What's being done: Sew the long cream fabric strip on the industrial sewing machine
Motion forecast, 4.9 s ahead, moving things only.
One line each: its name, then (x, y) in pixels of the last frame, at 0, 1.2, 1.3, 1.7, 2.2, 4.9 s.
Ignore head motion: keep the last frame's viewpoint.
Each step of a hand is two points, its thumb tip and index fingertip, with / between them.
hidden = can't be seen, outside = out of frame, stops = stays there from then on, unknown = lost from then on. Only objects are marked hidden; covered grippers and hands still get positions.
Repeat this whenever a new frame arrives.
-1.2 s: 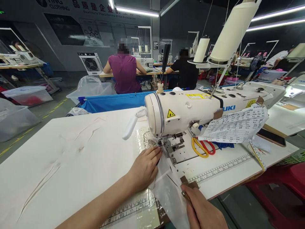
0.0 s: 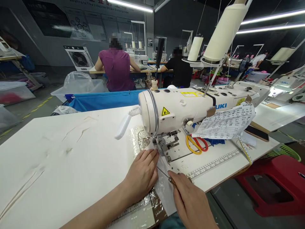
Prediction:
sheer white fabric piece with strip edging: (163, 181) (162, 172) (161, 168) (153, 154) (147, 146) hidden
wooden-handled metal sewing pick: (169, 179) (180, 179) (183, 177) (185, 177) (186, 178) hidden
left hand: (156, 166)/(161, 154) (157, 165)/(161, 154) (158, 165)/(161, 154) (158, 168)/(162, 156) (158, 170)/(162, 157) outside
right hand: (178, 186)/(167, 172) (179, 181)/(172, 174) (181, 178)/(176, 174) stops

